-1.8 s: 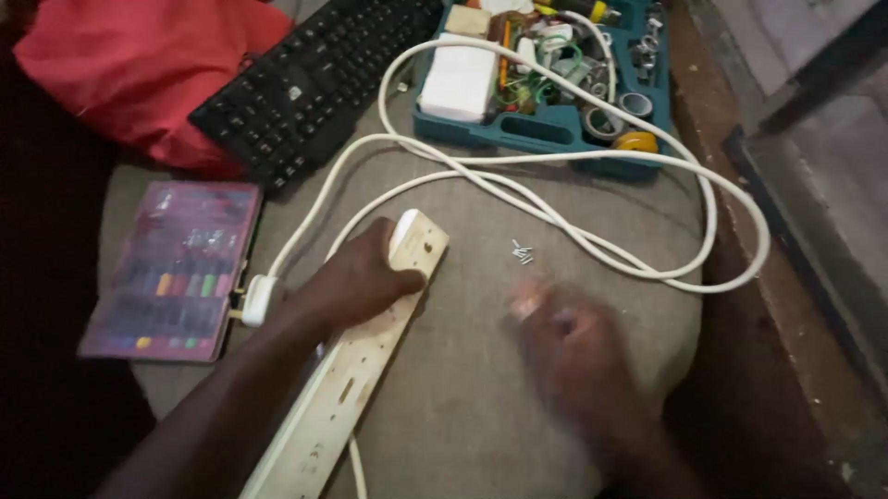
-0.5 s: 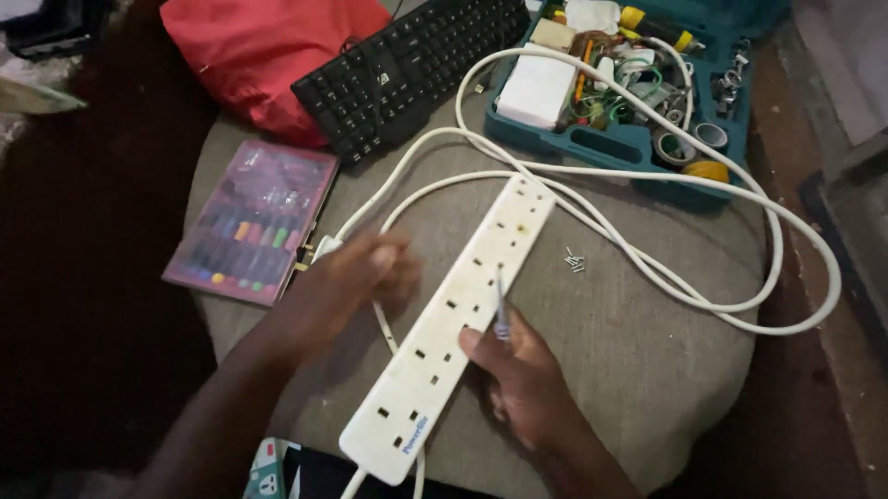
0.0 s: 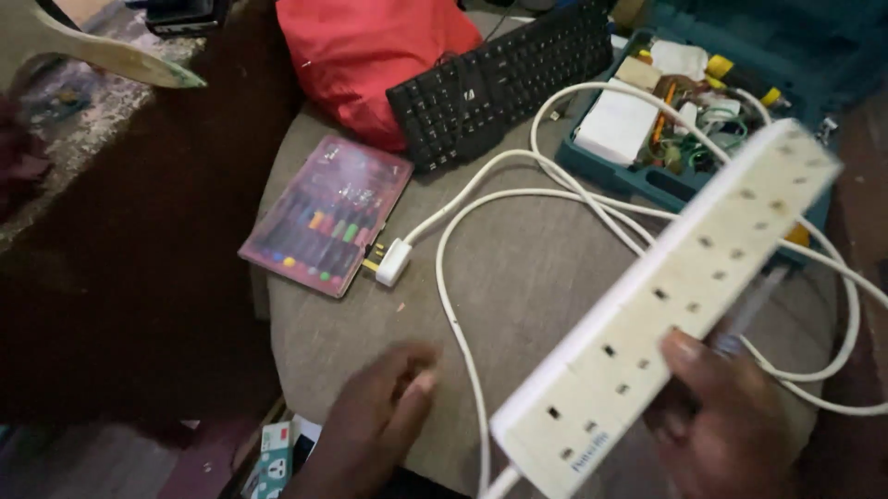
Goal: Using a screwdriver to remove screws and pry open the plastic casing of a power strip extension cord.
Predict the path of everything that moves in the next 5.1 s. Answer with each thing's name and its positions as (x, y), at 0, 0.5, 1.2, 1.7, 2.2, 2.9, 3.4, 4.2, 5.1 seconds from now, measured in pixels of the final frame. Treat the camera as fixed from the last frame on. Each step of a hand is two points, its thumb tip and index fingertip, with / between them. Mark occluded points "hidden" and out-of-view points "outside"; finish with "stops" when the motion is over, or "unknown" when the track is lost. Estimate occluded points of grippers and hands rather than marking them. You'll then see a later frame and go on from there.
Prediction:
white power strip with cord and plug: (672, 305) (711, 372) (564, 381) (556, 378) (523, 371) (536, 383) (542, 390) (528, 343) (520, 347)
clear-handled screwdriver: (749, 305) (768, 412) (590, 411) (588, 410) (788, 432) (702, 428) (694, 418) (690, 383) (679, 387)
pink plastic case of screwdriver bits: (327, 215) (327, 215) (327, 215) (327, 215) (327, 215) (326, 198) (326, 196) (317, 179) (307, 181)
left hand: (429, 381)/(438, 360) (479, 304)/(456, 294) (411, 115)/(410, 97) (478, 432)/(509, 351) (468, 409)/(492, 340) (339, 253)/(333, 204) (345, 261)/(325, 213) (334, 216)/(313, 180) (518, 385)/(526, 332)
right hand: (679, 345)/(674, 352) (703, 398)/(683, 403) (553, 393)/(510, 436) (552, 394)/(533, 419) (744, 407)/(734, 389) (653, 450)/(673, 378) (655, 441)/(662, 394) (642, 404)/(664, 344) (642, 413)/(651, 348)

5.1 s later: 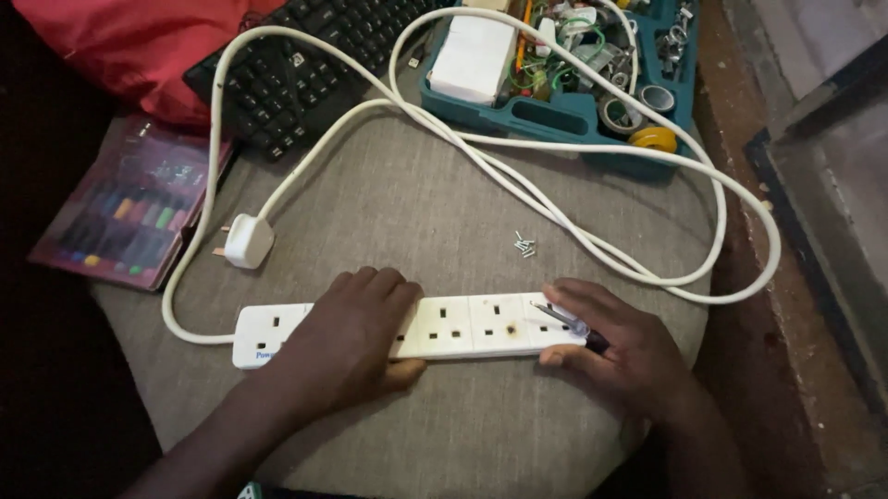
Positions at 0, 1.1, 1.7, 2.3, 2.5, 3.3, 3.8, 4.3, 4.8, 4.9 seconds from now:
white power strip with cord and plug: (413, 330) (427, 328) (426, 333) (427, 334) (428, 333) (428, 335) (428, 335) (428, 333) (433, 328) (440, 329)
clear-handled screwdriver: (576, 326) (565, 316) (575, 324) (580, 321) (581, 320) (574, 318) (571, 312) (570, 313) (589, 307) (612, 311)
left hand: (420, 369)/(416, 312) (393, 380)/(387, 291) (303, 365)/(307, 323) (313, 382)/(319, 317) (311, 383)/(316, 316) (307, 387)/(318, 316) (297, 397)/(316, 327) (303, 379)/(325, 315) (313, 370)/(338, 293) (322, 370)/(337, 306)
right hand: (545, 362)/(546, 293) (539, 363)/(544, 287) (545, 372)/(545, 295) (544, 375)/(545, 296) (546, 373)/(545, 300) (537, 372)/(541, 287) (537, 372)/(546, 292) (535, 372)/(547, 292) (557, 368)/(552, 302) (573, 358)/(567, 300)

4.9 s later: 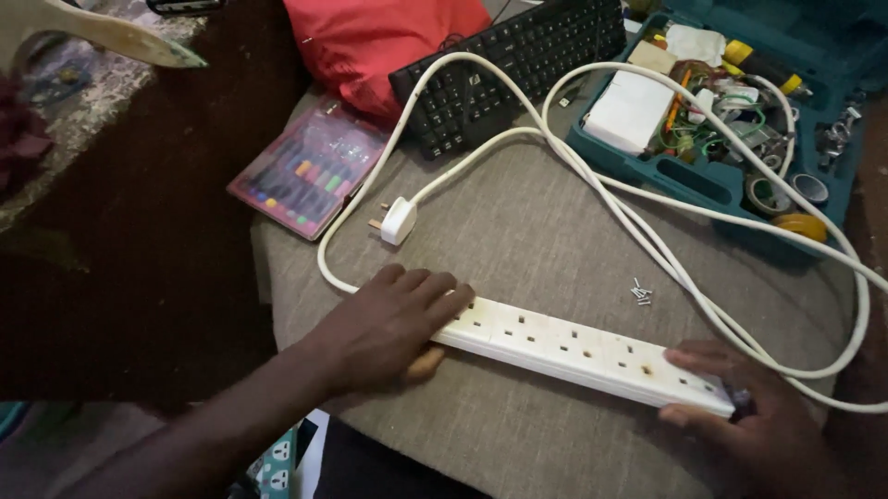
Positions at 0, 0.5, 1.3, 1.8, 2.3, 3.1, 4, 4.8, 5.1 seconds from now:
white power strip with cord and plug: (549, 348) (674, 230) (421, 99) (436, 109) (452, 113) (484, 124) (597, 171) (546, 337) (549, 336)
clear-handled screwdriver: (724, 383) (656, 370) (530, 348) (534, 355) (529, 350) (520, 352) (554, 387) (558, 411) (558, 411)
left hand: (444, 351)/(471, 299) (477, 308)/(522, 246) (442, 198)/(462, 199) (456, 215)/(465, 204) (462, 223)/(477, 204) (484, 221)/(492, 218) (519, 275)/(507, 213) (485, 364)/(496, 291) (493, 362)/(505, 299)
right hand: (669, 417)/(674, 359) outside/(860, 324) (528, 373)/(528, 323) (531, 372)/(531, 351) (527, 364)/(525, 338) (523, 365)/(523, 342) (572, 419)/(565, 365) (633, 407)/(684, 363) (560, 402)/(594, 317)

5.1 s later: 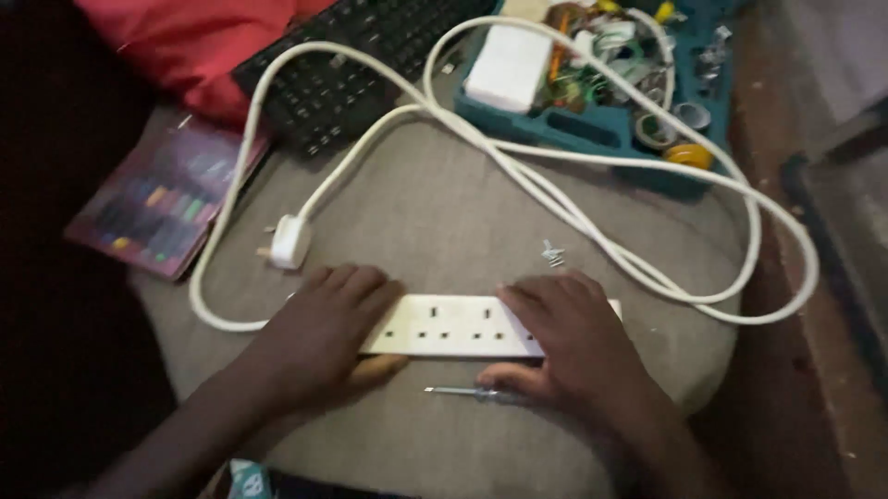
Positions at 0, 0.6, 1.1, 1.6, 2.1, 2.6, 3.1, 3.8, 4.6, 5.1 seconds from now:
white power strip with cord and plug: (458, 324) (464, 330) (454, 328) (452, 330) (465, 328) (477, 331) (470, 329) (473, 324) (471, 335) (473, 327)
left hand: (404, 366)/(405, 296) (322, 368)/(327, 286) (318, 374)/(316, 289) (307, 372)/(330, 306) (329, 364)/(342, 312) (345, 366)/(338, 309) (338, 369)/(339, 310) (335, 370)/(346, 314) (352, 373)/(364, 303) (350, 377)/(362, 299)
right hand: (481, 389)/(500, 293) (376, 400)/(384, 295) (332, 380)/(346, 311) (352, 388)/(344, 303) (361, 379)/(361, 307) (352, 379)/(367, 300) (360, 373)/(374, 308) (371, 371)/(384, 320) (379, 378)/(385, 313) (431, 378)/(433, 280)

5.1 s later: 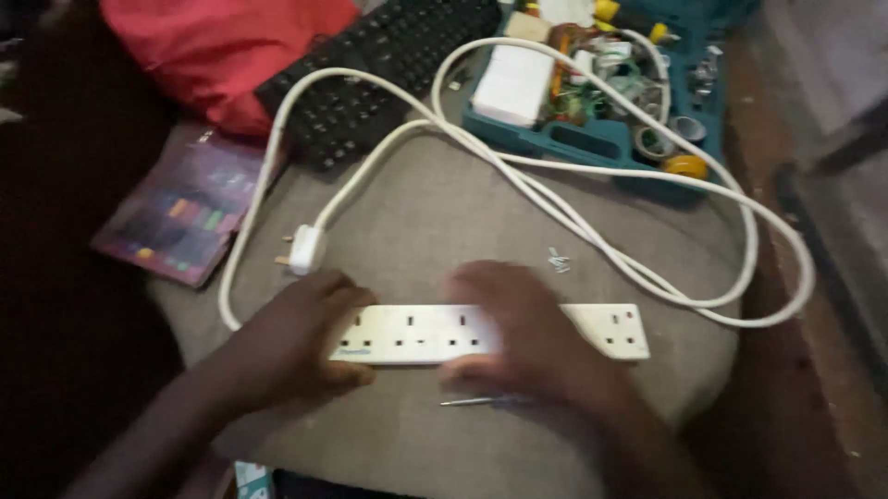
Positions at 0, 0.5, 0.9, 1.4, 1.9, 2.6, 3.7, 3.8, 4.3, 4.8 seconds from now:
white power strip with cord and plug: (486, 334) (482, 335) (485, 332) (491, 319) (487, 326) (487, 328) (461, 305) stops
left hand: (368, 382)/(379, 307) (471, 385)/(464, 319) (475, 381)/(469, 313) (474, 369)/(462, 298) (449, 382)/(463, 297) (450, 376)/(461, 303) (313, 348)/(305, 281) (312, 356)/(304, 275) (323, 349)/(318, 278) (334, 349)/(326, 284)
right hand: (447, 382)/(448, 288) (590, 370)/(618, 265) (594, 372)/(647, 256) (587, 365)/(607, 291) (586, 365)/(607, 305) (548, 371)/(546, 288) (582, 323)/(568, 267) (579, 324)/(558, 268) (571, 315)/(554, 270) (565, 315)/(554, 272)

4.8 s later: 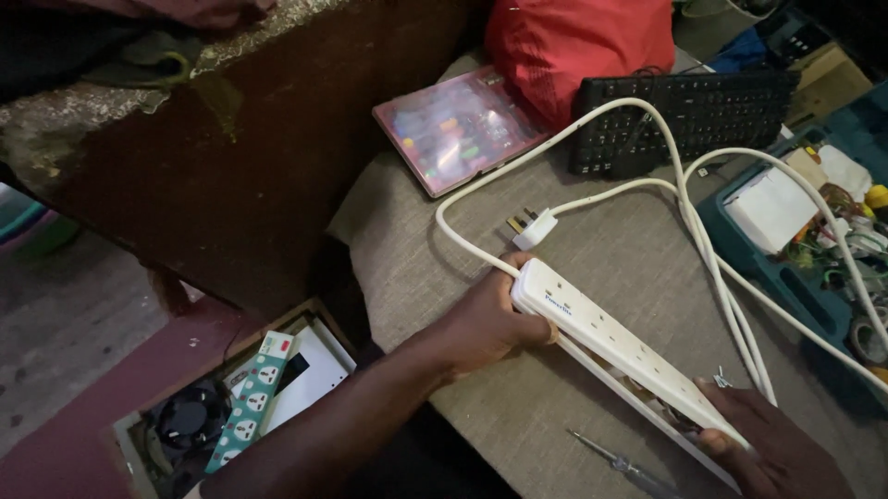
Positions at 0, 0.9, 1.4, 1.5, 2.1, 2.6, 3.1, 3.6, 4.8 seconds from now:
white power strip with cord and plug: (631, 360) (687, 364) (690, 358) (687, 356) (686, 351) (682, 346) (681, 347) (674, 348) (655, 347)
clear-handled screwdriver: (626, 466) (620, 468) (630, 413) (630, 409) (601, 371) (587, 386) (588, 385) (605, 375) (703, 360)
left hand: (556, 333)/(553, 271) (580, 344)/(560, 288) (589, 344)/(565, 283) (588, 347)/(565, 284) (588, 342)/(564, 283) (588, 335)/(558, 273) (586, 344)/(564, 272) (589, 356)/(564, 281) (567, 350)/(569, 265)
right hand: (703, 429)/(704, 385) (632, 482)/(645, 473) (642, 462)/(632, 407) (631, 447)/(624, 396) (600, 463)/(596, 378) (568, 421)/(591, 376) (600, 420)/(581, 379) (641, 410)/(597, 365) (709, 403)/(715, 360)

